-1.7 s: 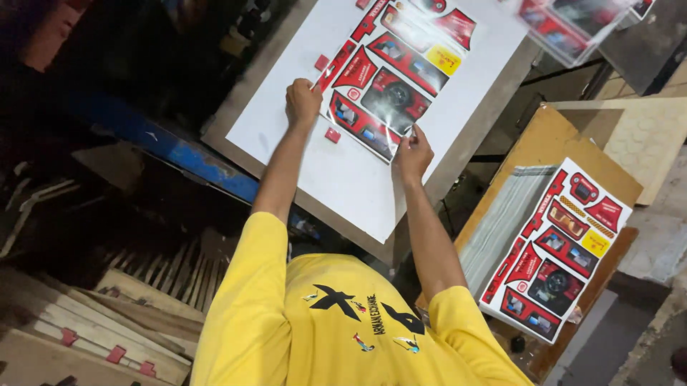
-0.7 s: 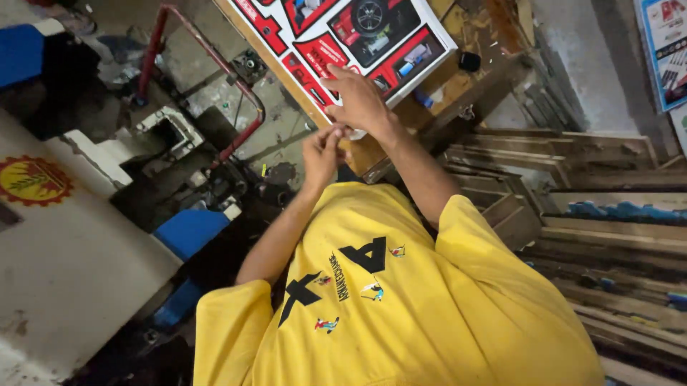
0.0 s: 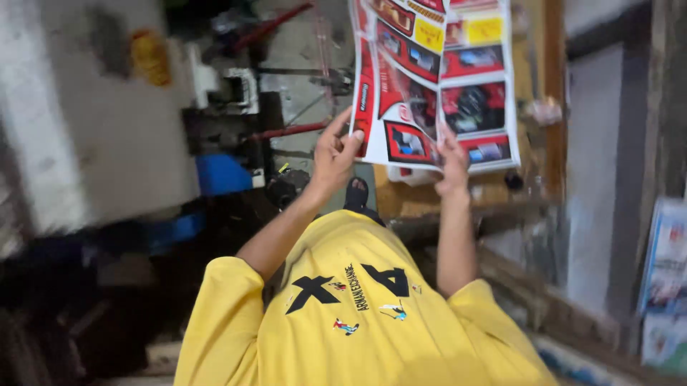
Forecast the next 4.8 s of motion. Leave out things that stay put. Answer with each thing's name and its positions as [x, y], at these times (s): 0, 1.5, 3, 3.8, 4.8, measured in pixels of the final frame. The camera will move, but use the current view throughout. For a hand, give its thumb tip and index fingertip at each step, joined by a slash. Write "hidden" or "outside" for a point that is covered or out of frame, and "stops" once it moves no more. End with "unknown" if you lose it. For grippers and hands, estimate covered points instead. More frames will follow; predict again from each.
red car sticker sheet: [476, 70] [408, 92] [70, 22] outside outside
red car sticker sheet: hidden hidden [373, 72] [420, 83] [401, 82]
left hand: [354, 131]/[350, 104] [268, 157]/[271, 152] [114, 104]/[124, 114] [152, 163]/[157, 158] [346, 136]/[356, 144]
right hand: [441, 138]/[444, 120] [365, 129]/[374, 96] [210, 78]/[209, 52] [366, 146]/[382, 113] [433, 157]/[444, 147]

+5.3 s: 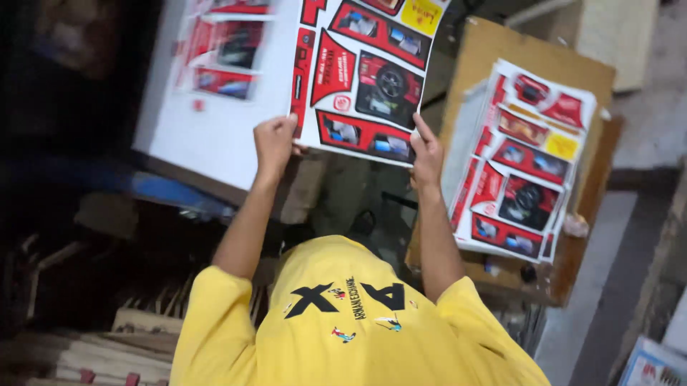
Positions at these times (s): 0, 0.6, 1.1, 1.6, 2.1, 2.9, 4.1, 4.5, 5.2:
red car sticker sheet: [370, 48] [273, 28] hidden hidden hidden outside hidden hidden hidden
red car sticker sheet: [526, 161] [526, 161] [516, 162] [502, 159] [464, 125] [253, 38] hidden hidden outside
red car sticker sheet: hidden hidden hidden hidden [515, 160] [515, 160] [504, 146] [505, 134] [286, 26]
left hand: [295, 115]/[300, 126] [199, 93]/[190, 97] [394, 212]/[395, 207] [452, 215]/[457, 229] [423, 204]/[432, 192] [159, 101]/[159, 108] [453, 229]/[450, 239] [457, 201]/[452, 200] [196, 90]/[196, 96]
right hand: [407, 134]/[413, 112] [331, 119]/[336, 93] [448, 214]/[475, 193] [477, 224]/[491, 202] [473, 208]/[465, 198] [260, 122]/[266, 95] [455, 204]/[467, 187] [505, 227]/[523, 224] [294, 110]/[302, 89]

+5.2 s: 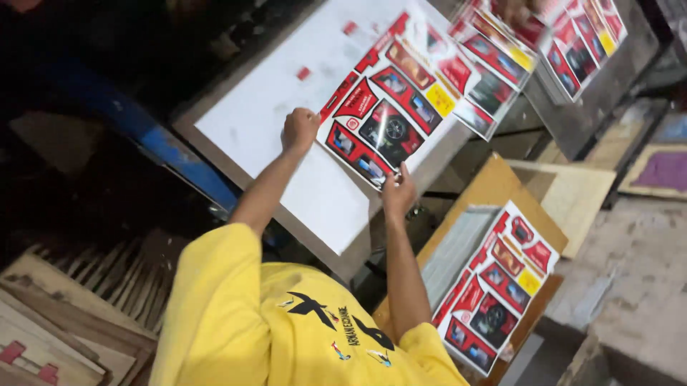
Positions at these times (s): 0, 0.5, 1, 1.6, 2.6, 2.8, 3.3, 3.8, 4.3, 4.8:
red car sticker sheet: [395, 102] [343, 81] hidden hidden [447, 31] stops
red car sticker sheet: [497, 287] [497, 287] [497, 287] [512, 277] [357, 93] [344, 87] hidden hidden hidden [613, 24]
red car sticker sheet: hidden hidden hidden hidden [494, 279] [494, 279] [494, 279] [496, 254] [489, 238] [421, 105]
left hand: [321, 115]/[314, 118] [271, 119]/[262, 116] [440, 306]/[441, 298] [494, 326]/[491, 324] [287, 95]/[279, 97] [268, 99]/[255, 96] [375, 238]/[378, 239] [463, 304]/[460, 305] [488, 284]/[493, 275] [345, 140]/[342, 150]
right hand: [393, 172]/[406, 160] [403, 204]/[412, 191] [468, 314]/[491, 301] [513, 345]/[531, 338] [360, 152]/[374, 140] [361, 158]/[369, 144] [453, 289]/[478, 284] [474, 289]/[488, 276] [497, 324]/[501, 320] [429, 193]/[438, 177]

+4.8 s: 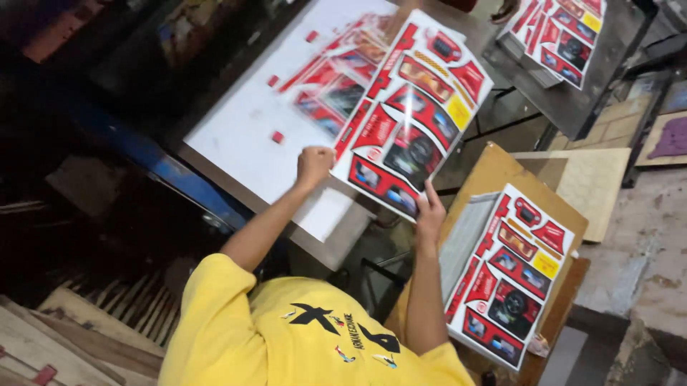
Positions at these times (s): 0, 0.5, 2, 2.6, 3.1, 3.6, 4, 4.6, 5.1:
red car sticker sheet: [413, 116] [358, 92] hidden [569, 43] stops
red car sticker sheet: [511, 277] [511, 277] [494, 248] [390, 109] [338, 83] hidden hidden hidden [552, 43]
red car sticker sheet: hidden hidden [510, 285] [510, 285] [510, 285] [510, 285] [500, 263] [497, 217] [379, 103]
left hand: [335, 151]/[333, 161] [273, 103]/[262, 106] [518, 298]/[524, 277] [317, 114]/[313, 119] [270, 106]/[261, 105] [451, 285]/[453, 276] [479, 305]/[480, 313] [498, 262]/[503, 253] [311, 114]/[306, 120]
right hand: [421, 197]/[429, 181] [372, 167]/[378, 153] [513, 332]/[516, 323] [386, 167]/[396, 151] [403, 188]/[406, 175] [477, 300]/[505, 292] [502, 296]/[515, 285] [504, 300]/[502, 290] [386, 155]/[390, 143]

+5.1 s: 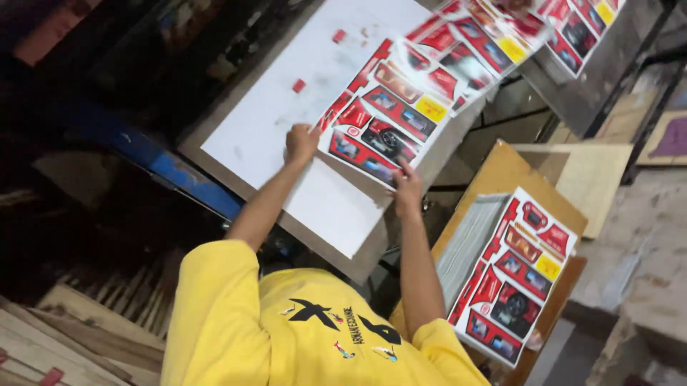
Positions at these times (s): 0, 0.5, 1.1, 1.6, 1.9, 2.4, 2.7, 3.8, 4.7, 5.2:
red car sticker sheet: [389, 113] [335, 84] hidden hidden hidden [455, 36] [455, 36] [455, 36] [455, 36] hidden
red car sticker sheet: [514, 277] [514, 277] [492, 280] [477, 265] [482, 249] [402, 107] [354, 103] hidden [573, 36] [573, 36]
red car sticker sheet: hidden hidden hidden hidden [505, 281] [505, 281] [505, 281] [522, 288] [433, 122] [340, 92]
left hand: [320, 131]/[316, 137] [265, 113]/[257, 115] [453, 343]/[454, 341] [491, 333]/[489, 332] [509, 293]/[514, 287] [327, 133]/[325, 139] [271, 114]/[262, 113] [487, 332]/[481, 339] [371, 169]/[372, 179] [273, 109]/[263, 111]
right hand: [397, 172]/[400, 159] [394, 192]/[393, 181] [483, 319]/[498, 302] [527, 351]/[545, 342] [511, 329]/[517, 323] [405, 178]/[421, 160] [357, 165]/[377, 147] [505, 321]/[521, 308] [447, 216]/[454, 198] [346, 164]/[351, 151]

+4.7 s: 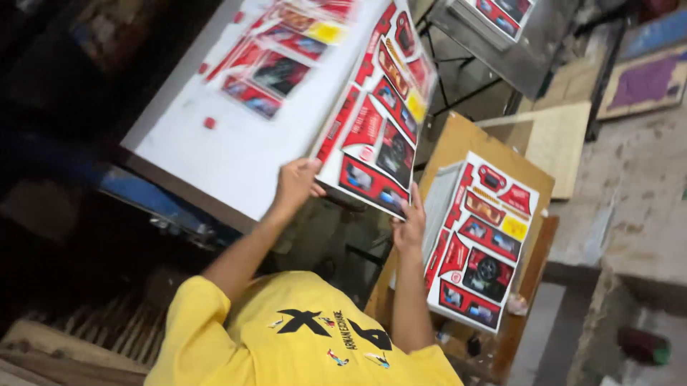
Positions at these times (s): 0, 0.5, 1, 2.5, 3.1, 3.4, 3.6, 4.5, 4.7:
red car sticker sheet: [381, 107] [278, 83] [256, 72] [256, 72] hidden hidden hidden hidden hidden
red car sticker sheet: [483, 241] [483, 241] [483, 241] [417, 115] [319, 68] [392, 43] hidden hidden hidden
left hand: [318, 162]/[322, 172] [210, 107]/[200, 110] [315, 200]/[320, 201] [340, 158]/[340, 167] [240, 90]/[234, 87] [401, 151]/[404, 149] [472, 215]/[475, 214] [507, 304]/[510, 301] [505, 311]/[507, 307]
right hand: [403, 203]/[408, 183] [295, 159]/[299, 145] [446, 269]/[470, 257] [423, 197]/[429, 178] [356, 154]/[361, 137] [428, 222]/[448, 206] [441, 266]/[472, 254] [438, 270]/[453, 252] [437, 267]/[452, 249]

